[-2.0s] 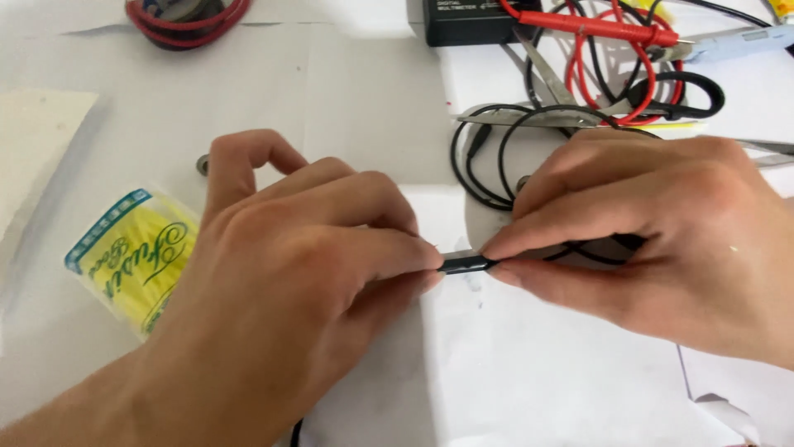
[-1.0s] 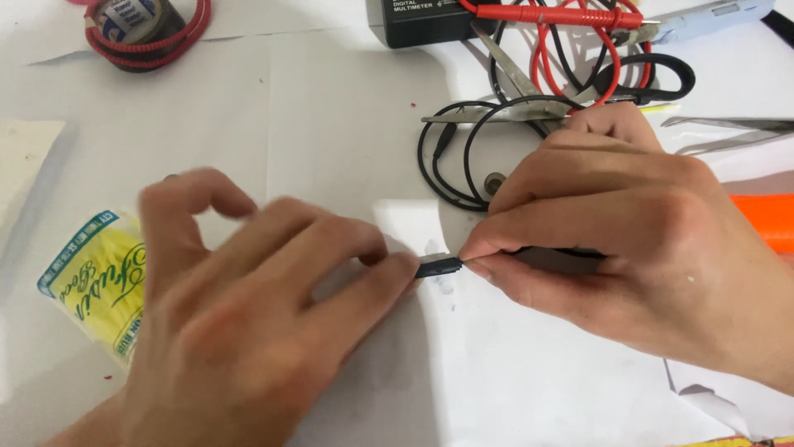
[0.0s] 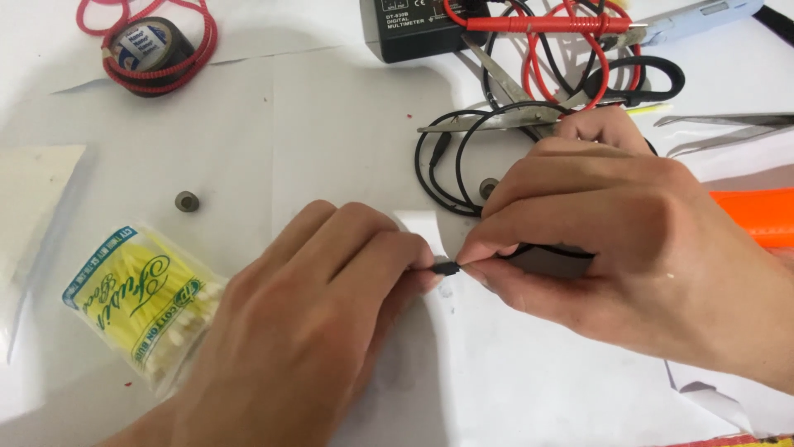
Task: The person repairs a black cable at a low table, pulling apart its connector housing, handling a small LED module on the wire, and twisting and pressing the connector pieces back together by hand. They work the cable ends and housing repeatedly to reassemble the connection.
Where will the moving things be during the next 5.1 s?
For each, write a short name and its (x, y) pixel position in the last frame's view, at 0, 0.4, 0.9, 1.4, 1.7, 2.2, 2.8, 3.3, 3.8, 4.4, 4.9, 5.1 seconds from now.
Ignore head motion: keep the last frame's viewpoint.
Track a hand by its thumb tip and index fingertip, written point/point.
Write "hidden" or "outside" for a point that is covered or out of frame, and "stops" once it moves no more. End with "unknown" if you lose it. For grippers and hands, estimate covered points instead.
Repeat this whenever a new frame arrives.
black earphone cable with inline module: (445, 267) (446, 270) (410, 273) (418, 271) (412, 268) (401, 273) (420, 265) (421, 262) (411, 267) (393, 271) stops
black plastic housing cover: (443, 267) (445, 268) (413, 268) (422, 262) (418, 255) (385, 242) (380, 211) stops
left hand: (422, 279)/(426, 266) (422, 289)/(424, 279) (382, 301)/(397, 274) (386, 276)/(382, 291) (383, 262)/(382, 281) (373, 250)/(379, 228) (386, 288)/(396, 283) (392, 280)/(402, 283) (391, 284)/(394, 281) (360, 293)/(366, 288) (346, 310)/(362, 294) (351, 298)/(363, 296)
right hand: (484, 274)/(485, 269) (467, 283)/(460, 265) (477, 278)/(454, 262) (465, 277)/(448, 265) (462, 271)/(447, 262) (459, 269)/(429, 267) (464, 275)/(455, 266) (508, 267)/(454, 256) (445, 268)/(440, 262) (438, 267)/(430, 262) (430, 265)/(430, 255) (432, 261)/(424, 260)

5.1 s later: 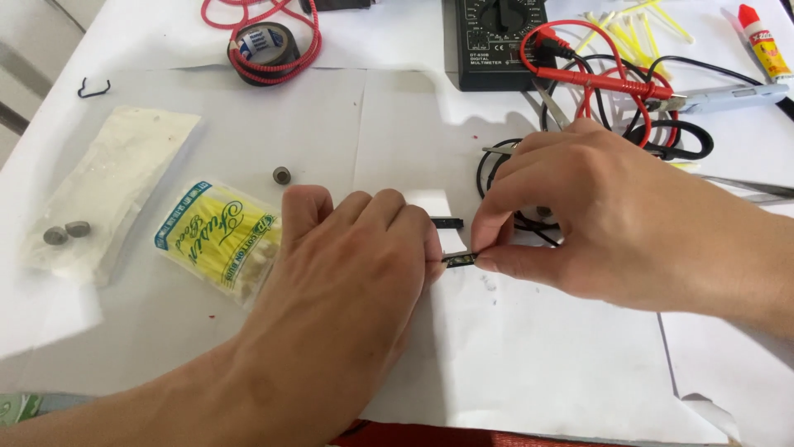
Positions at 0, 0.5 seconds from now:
left hand: (417, 281)/(426, 282) (446, 265)/(442, 271)

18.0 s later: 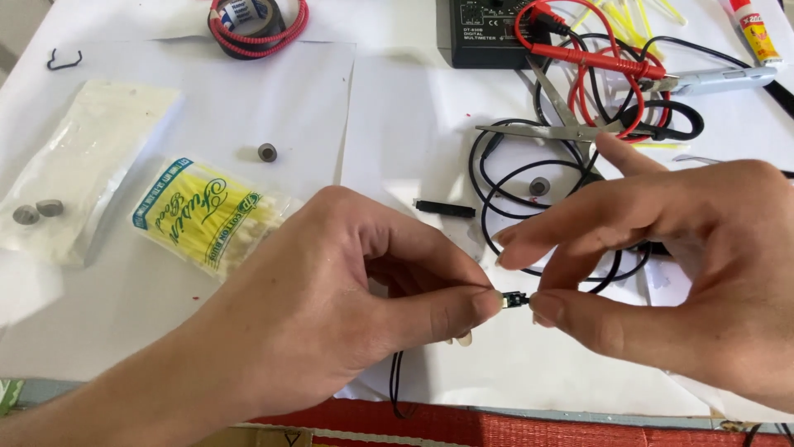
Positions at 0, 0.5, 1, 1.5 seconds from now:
black earphone cable with inline module: (514, 299) (518, 312) (550, 335) (522, 325)
left hand: (492, 318)/(491, 322) (498, 327)/(489, 336) (531, 350)/(518, 357) (500, 341)/(503, 350)

